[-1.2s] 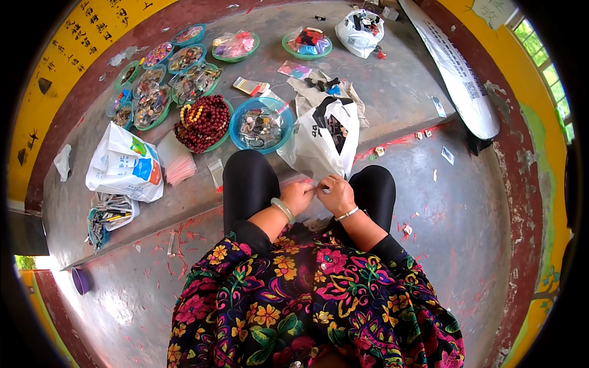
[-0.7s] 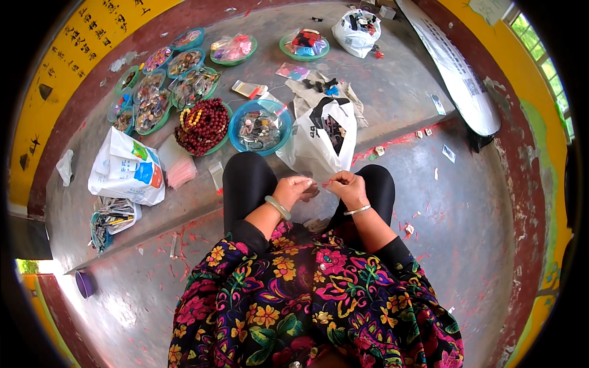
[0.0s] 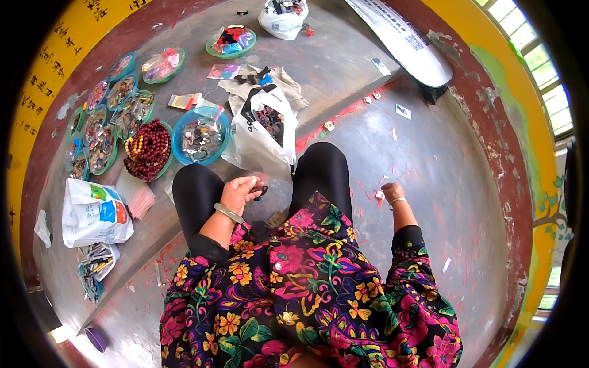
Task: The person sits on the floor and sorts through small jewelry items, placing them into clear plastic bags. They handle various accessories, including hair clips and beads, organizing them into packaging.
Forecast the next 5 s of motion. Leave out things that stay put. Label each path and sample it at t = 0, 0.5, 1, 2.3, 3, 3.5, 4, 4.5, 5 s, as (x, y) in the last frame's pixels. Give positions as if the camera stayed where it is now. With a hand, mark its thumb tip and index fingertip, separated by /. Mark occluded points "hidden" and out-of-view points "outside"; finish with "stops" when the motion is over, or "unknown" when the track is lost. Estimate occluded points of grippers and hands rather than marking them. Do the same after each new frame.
left hand: (253, 180)/(258, 179) (253, 181)/(258, 181) (253, 182)/(259, 181) (255, 185)/(263, 183) (256, 184)/(266, 181) (255, 183)/(264, 182) (255, 182)/(262, 180) (256, 183)/(265, 180) (265, 188)/(267, 188)
right hand: (384, 188)/(381, 190) (385, 193)/(390, 192) (386, 190)/(384, 185) (271, 183)/(270, 181) (275, 186)/(270, 181) (275, 185)/(269, 185) (275, 181)/(272, 177) (274, 181)/(275, 184) (274, 184)/(275, 187)

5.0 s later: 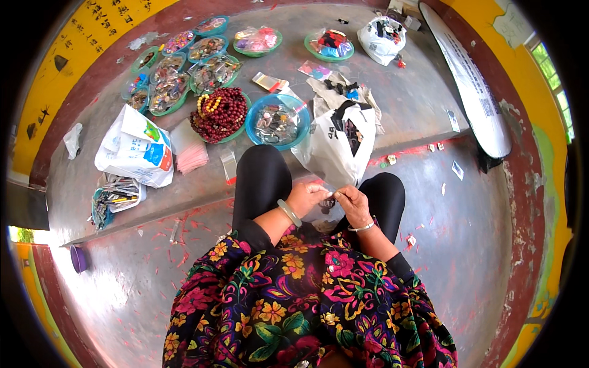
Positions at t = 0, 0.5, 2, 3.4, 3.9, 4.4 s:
small dark jewelry piece: (327, 203) (332, 204) (338, 201) (337, 198) hidden hidden
clear plastic bag with red strip: (229, 167) (229, 167) (229, 167) (296, 153) (331, 196) (325, 200)
left hand: (329, 195)/(330, 196) (329, 193)/(331, 194) (233, 192)/(234, 195) (296, 168)/(300, 166) (331, 205)/(332, 202) (328, 198)/(322, 203)
right hand: (337, 195)/(338, 197) (342, 191)/(341, 196) (339, 187)/(335, 192) (340, 184)/(334, 189) (347, 184)/(347, 188) (337, 187)/(340, 190)

